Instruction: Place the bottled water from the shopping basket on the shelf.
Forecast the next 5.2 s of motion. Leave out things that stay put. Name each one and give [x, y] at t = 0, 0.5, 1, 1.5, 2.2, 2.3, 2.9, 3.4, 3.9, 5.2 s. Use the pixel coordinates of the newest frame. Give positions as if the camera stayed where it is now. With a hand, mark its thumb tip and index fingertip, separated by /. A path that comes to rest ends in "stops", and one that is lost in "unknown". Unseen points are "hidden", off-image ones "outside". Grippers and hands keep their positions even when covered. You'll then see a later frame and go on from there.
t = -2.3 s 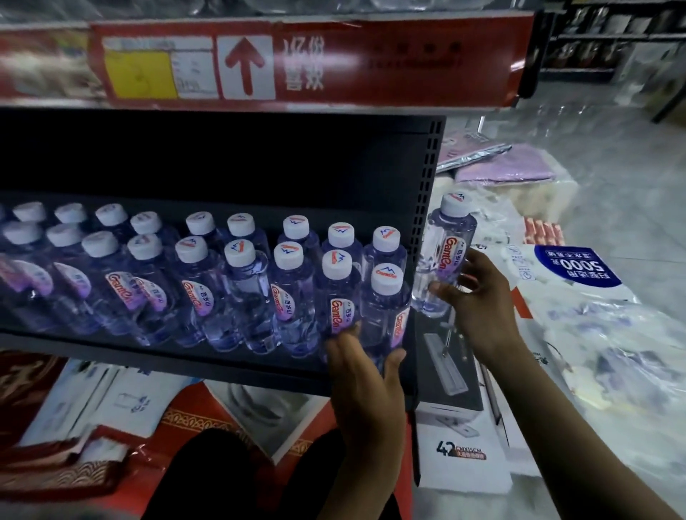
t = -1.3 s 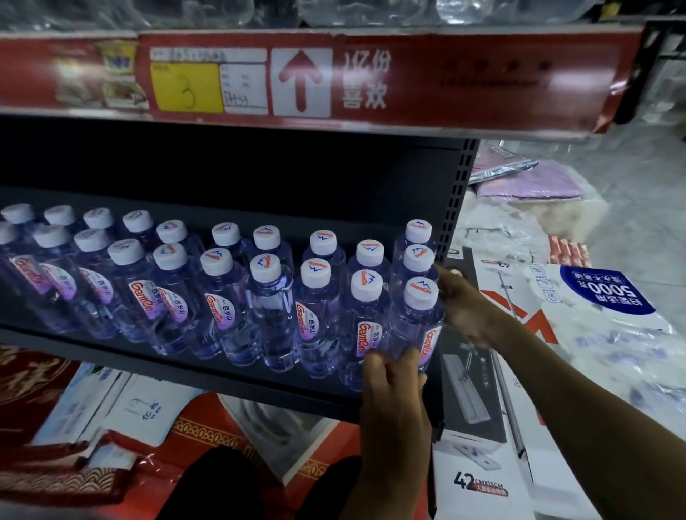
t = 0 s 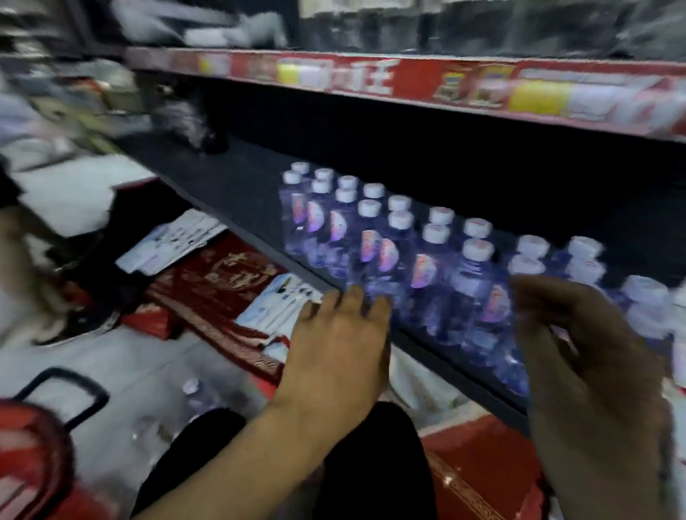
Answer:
purple Ganten water bottle: hidden outside outside outside outside outside outside [393, 414] outside [657, 295]
red shopping basket with black handles: [27, 461] [27, 461] outside outside outside stops
left hand: [368, 351]/[370, 319] outside outside outside outside outside outside/[45, 440] [377, 416]/[407, 332] outside [648, 256]/[670, 257]

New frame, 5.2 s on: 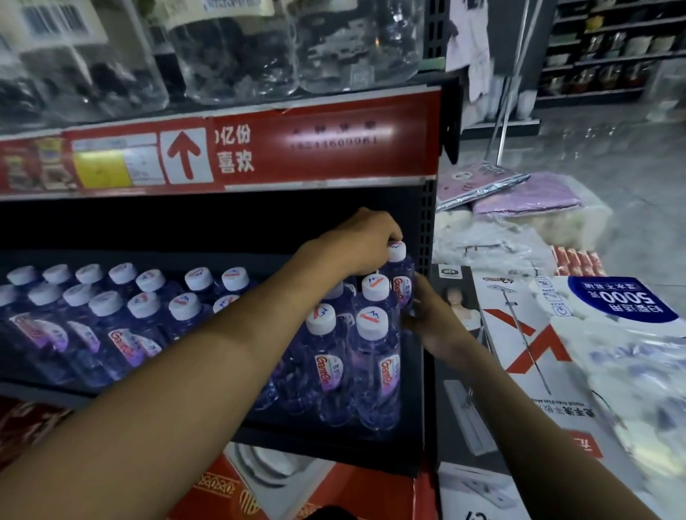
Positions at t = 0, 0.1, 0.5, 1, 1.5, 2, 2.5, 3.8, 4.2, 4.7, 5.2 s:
purple Ganten water bottle: [399, 281] [398, 285] [377, 300] hidden hidden hidden hidden hidden hidden hidden hidden
left hand: [383, 248]/[401, 242] [379, 246]/[399, 240] [210, 368]/[236, 328] outside outside outside outside outside unknown
right hand: [395, 325]/[398, 277] [401, 331]/[402, 278] [364, 377]/[364, 326] outside outside outside outside unknown

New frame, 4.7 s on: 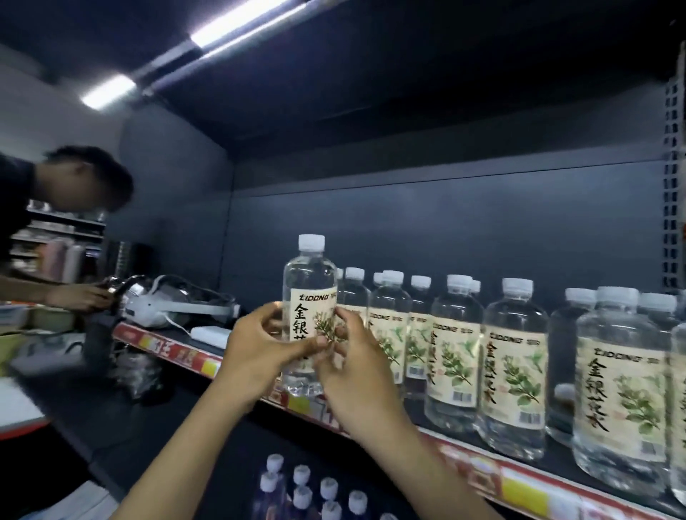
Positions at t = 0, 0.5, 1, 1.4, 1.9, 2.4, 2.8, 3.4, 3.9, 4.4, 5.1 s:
clear honeysuckle water bottle with cream label: [309, 316] [288, 314] [295, 309] [315, 294] stops
purple Ganten water bottle: outside outside outside outside outside outside outside outside [225, 501] [245, 496] [240, 510]
left hand: [329, 349]/[309, 317] [285, 336]/[286, 314] [283, 339]/[293, 320] [182, 408]/[196, 370] outside outside outside outside outside/[217, 488] [228, 515]/[238, 482] outside
right hand: [312, 350]/[327, 300] [270, 350]/[294, 308] [272, 363]/[282, 331] [235, 409]/[236, 381] outside outside outside outside [214, 504]/[218, 496] [205, 511]/[229, 497] outside

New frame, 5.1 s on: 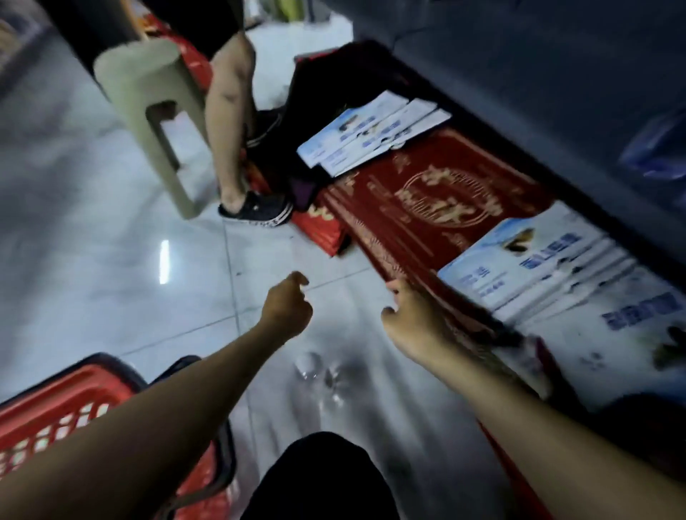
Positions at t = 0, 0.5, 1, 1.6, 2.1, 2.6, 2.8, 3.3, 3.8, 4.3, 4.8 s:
clear honeysuckle water bottle with cream label: [311, 371] [315, 373] [322, 344] outside hidden hidden hidden hidden hidden hidden hidden
left hand: [295, 306]/[306, 288] [302, 391]/[295, 367] [321, 354]/[317, 341] outside unknown
right hand: [388, 310]/[386, 286] [331, 386]/[327, 355] [330, 356]/[331, 347] [462, 39]/outside unknown

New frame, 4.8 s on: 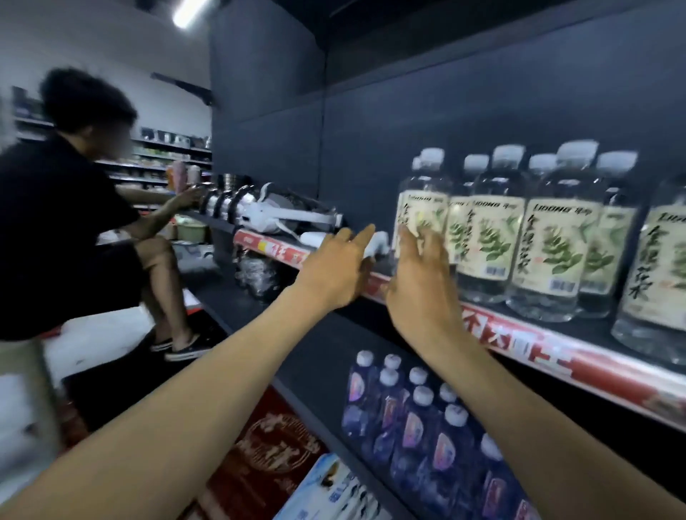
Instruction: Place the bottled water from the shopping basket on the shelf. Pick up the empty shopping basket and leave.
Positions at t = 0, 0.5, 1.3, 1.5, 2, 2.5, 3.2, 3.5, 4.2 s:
left hand: [369, 259]/[367, 223] outside unknown
right hand: [397, 283]/[405, 223] outside/[78, 473] outside outside outside unknown

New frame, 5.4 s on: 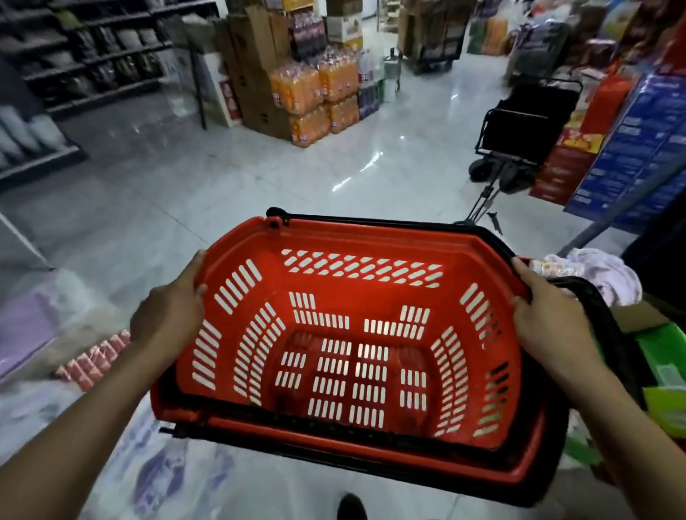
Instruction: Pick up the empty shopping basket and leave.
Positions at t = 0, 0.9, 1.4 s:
red shopping basket with black handles: [354, 354] [386, 176] [379, 214]
left hand: [205, 276]/[196, 242] [324, 165]/[318, 149] [342, 208]/[341, 199]
right hand: [517, 301]/[516, 258] [454, 164]/[456, 150] [428, 214]/[429, 203]

